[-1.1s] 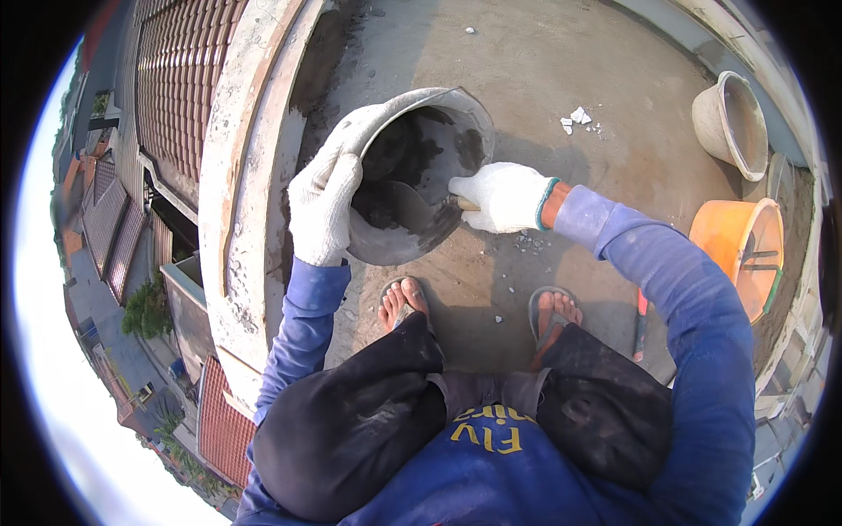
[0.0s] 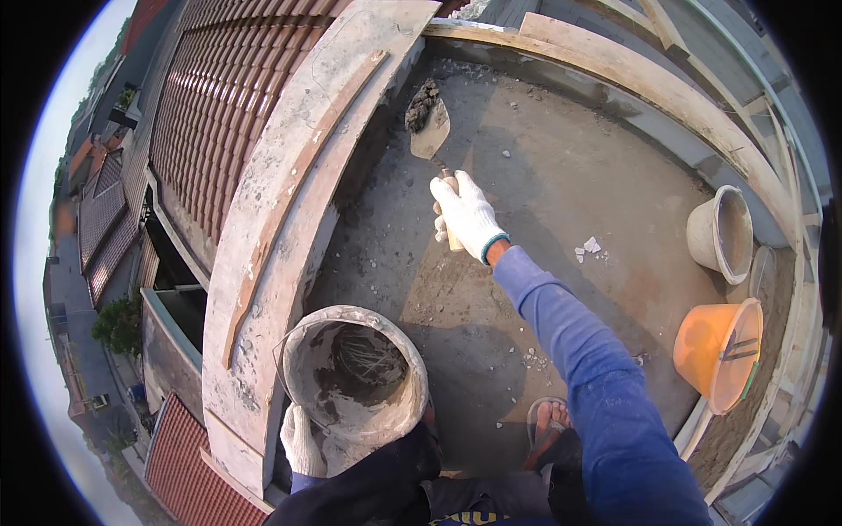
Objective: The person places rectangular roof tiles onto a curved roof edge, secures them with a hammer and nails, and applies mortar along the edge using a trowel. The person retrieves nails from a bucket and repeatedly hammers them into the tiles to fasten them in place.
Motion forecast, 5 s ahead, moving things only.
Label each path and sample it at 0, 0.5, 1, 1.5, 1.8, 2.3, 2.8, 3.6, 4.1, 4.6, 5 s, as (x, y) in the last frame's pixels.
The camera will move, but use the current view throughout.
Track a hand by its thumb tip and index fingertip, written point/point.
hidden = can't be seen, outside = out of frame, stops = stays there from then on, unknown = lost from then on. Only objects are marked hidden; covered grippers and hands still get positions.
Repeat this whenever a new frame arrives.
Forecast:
mortar-stained gray bucket: (355, 384) (349, 388) (348, 389) (348, 389) (354, 384) (361, 386) (376, 366) (427, 360) (415, 364) (385, 346) (420, 354)
pointed trowel with wooden handle: (437, 158) (380, 217) (401, 138) (374, 218) (394, 155) (412, 147) (445, 222) (440, 330) (407, 381) (436, 350) (432, 317)
left hand: (299, 404)/(308, 394) (299, 412)/(308, 405) (298, 413)/(306, 405) (296, 412)/(306, 402) (299, 410)/(307, 399) (302, 409)/(312, 403) (309, 393)/(312, 383) (404, 337)/(397, 294) (366, 352)/(360, 306) (304, 342)/(313, 312) (393, 327)/(390, 289)
right hand: (434, 182)/(439, 189) (394, 247)/(409, 222) (410, 164)/(422, 157) (389, 241)/(402, 223) (388, 189)/(405, 184) (411, 160)/(421, 160) (450, 248)/(459, 230) (485, 376)/(480, 368) (445, 413)/(452, 401) (468, 391)/(481, 380) (480, 345)/(482, 335)

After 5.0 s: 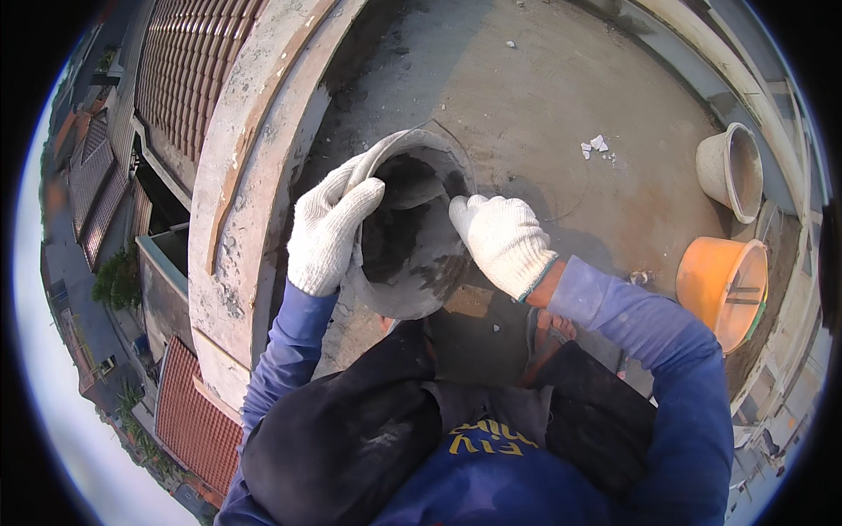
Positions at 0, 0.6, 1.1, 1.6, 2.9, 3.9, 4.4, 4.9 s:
mortar-stained gray bucket: (409, 222) (406, 223) (353, 237) (357, 266) (359, 271) (423, 149) (679, 98) (733, 420)
pointed trowel with wooden handle: (424, 195) (444, 265) (633, 36) (444, 24) (350, 32) (641, 357) (689, 422) (673, 459)
left hand: (378, 186)/(377, 154) (347, 198)/(349, 165) (269, 253)/(283, 237) (282, 281)/(294, 269) (294, 283)/(302, 273) (331, 176)/(339, 156) (664, 65)/(644, 69) (754, 418)/(752, 397)
right hand: (475, 227)/(478, 216) (449, 296)/(456, 303) (583, 77)/(577, 82) (440, 76)/(449, 81) (411, 101)/(399, 124) (571, 328)/(580, 323) (597, 357)/(605, 346) (558, 448)/(554, 460)

